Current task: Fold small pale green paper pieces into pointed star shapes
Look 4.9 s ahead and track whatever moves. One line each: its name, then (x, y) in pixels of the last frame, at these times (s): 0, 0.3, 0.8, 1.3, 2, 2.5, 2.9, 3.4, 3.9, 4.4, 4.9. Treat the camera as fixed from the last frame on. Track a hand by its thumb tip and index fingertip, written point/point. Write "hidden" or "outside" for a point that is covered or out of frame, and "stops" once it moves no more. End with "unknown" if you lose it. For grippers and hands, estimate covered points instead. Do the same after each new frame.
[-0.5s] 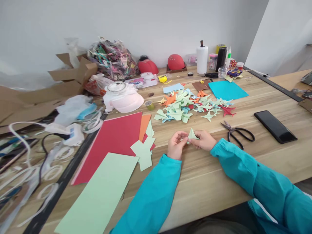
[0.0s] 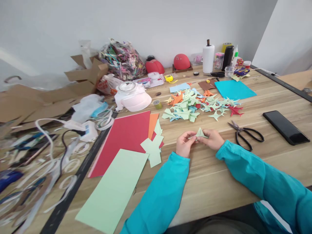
pale green folded paper star: (200, 133) (201, 131) (199, 131) (202, 131) (200, 130) (202, 132) (203, 132) (203, 131) stops

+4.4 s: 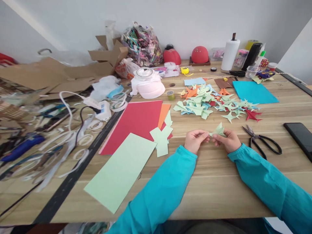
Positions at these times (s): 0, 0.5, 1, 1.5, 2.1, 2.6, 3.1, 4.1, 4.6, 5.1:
left hand: (210, 133)/(209, 134) (210, 133)/(207, 133) (209, 132)/(207, 132) (209, 133)/(208, 131) (207, 131)/(207, 133) (211, 134)/(209, 136) (208, 132)/(207, 137) (213, 135)/(213, 139) (216, 138)/(214, 140) (215, 138)/(214, 142)

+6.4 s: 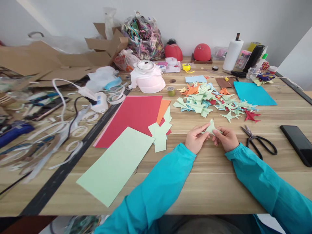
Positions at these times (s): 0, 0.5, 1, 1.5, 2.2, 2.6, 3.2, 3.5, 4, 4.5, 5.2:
left hand: (211, 133)/(210, 123) (212, 134)/(213, 129) (214, 134)/(213, 132) (211, 134)/(209, 130) stops
right hand: (213, 131)/(213, 133) (215, 132)/(214, 128) (215, 136)/(214, 135) (212, 134)/(213, 134) (211, 135)/(211, 137) (212, 136)/(213, 138) (213, 133)/(212, 140) (212, 134)/(210, 140) (212, 135)/(211, 139) (211, 136)/(210, 139) (210, 138)/(211, 141)

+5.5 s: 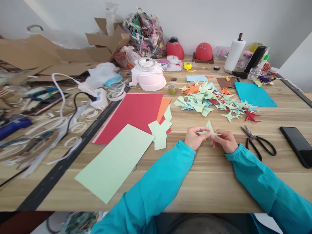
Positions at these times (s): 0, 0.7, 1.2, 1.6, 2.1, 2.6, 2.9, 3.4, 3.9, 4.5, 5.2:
left hand: (212, 133)/(210, 130) (211, 132)/(208, 129) (210, 128)/(210, 128) (211, 131)/(209, 123) (213, 133)/(208, 121) (212, 131)/(200, 115) (212, 132)/(209, 123) (211, 133)/(210, 130) (211, 131)/(206, 121) (204, 124)/(208, 128) (207, 128)/(207, 126)
right hand: (212, 136)/(211, 139) (221, 127)/(212, 137) (212, 133)/(212, 136) (213, 132)/(212, 134) (213, 134)/(214, 137) (213, 131)/(213, 136) (214, 130)/(213, 135) (218, 127)/(213, 135) (214, 130)/(213, 135) (217, 129)/(217, 135) (217, 128)/(219, 134)

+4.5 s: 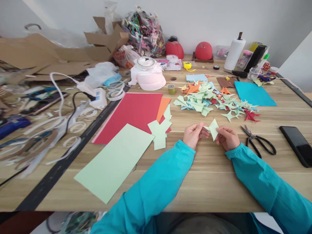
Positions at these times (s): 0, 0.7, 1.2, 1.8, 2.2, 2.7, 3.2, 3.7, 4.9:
pale green folded paper star: (213, 129) (214, 129) (214, 128) (213, 128) (213, 128) (212, 127) (206, 126) (204, 126) (209, 127)
left hand: (204, 123)/(207, 127) (207, 127)/(206, 126) (203, 125)/(205, 125) (206, 126)/(205, 127) (205, 125)/(205, 127) (209, 127)/(207, 128) (207, 126)/(204, 130) (205, 125)/(203, 127) (212, 132)/(209, 130)
right hand: (217, 129)/(217, 134) (217, 128)/(219, 133) (218, 128)/(219, 134) (216, 128)/(217, 134) (216, 128)/(216, 134) (215, 129)/(214, 133) (214, 131)/(211, 135) stops

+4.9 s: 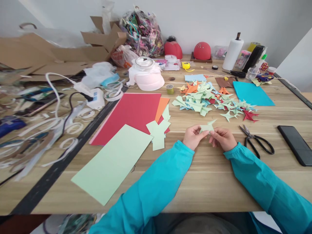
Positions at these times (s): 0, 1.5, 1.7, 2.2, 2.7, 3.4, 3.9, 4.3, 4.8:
pale green folded paper star: (208, 127) (210, 123) (205, 118) (204, 116) (205, 116) stops
black-handled scissors: (252, 138) (252, 138) (252, 138) (252, 140) (228, 144) (219, 145) stops
left hand: (211, 132)/(208, 129) (211, 125)/(209, 124) (206, 121)/(203, 120) (204, 118)/(203, 119) (205, 118)/(204, 119) stops
right hand: (211, 132)/(209, 136) (211, 129)/(209, 130) (227, 134)/(226, 132) (251, 144)/(255, 140) (227, 145)/(222, 140) (216, 144)/(213, 140) stops

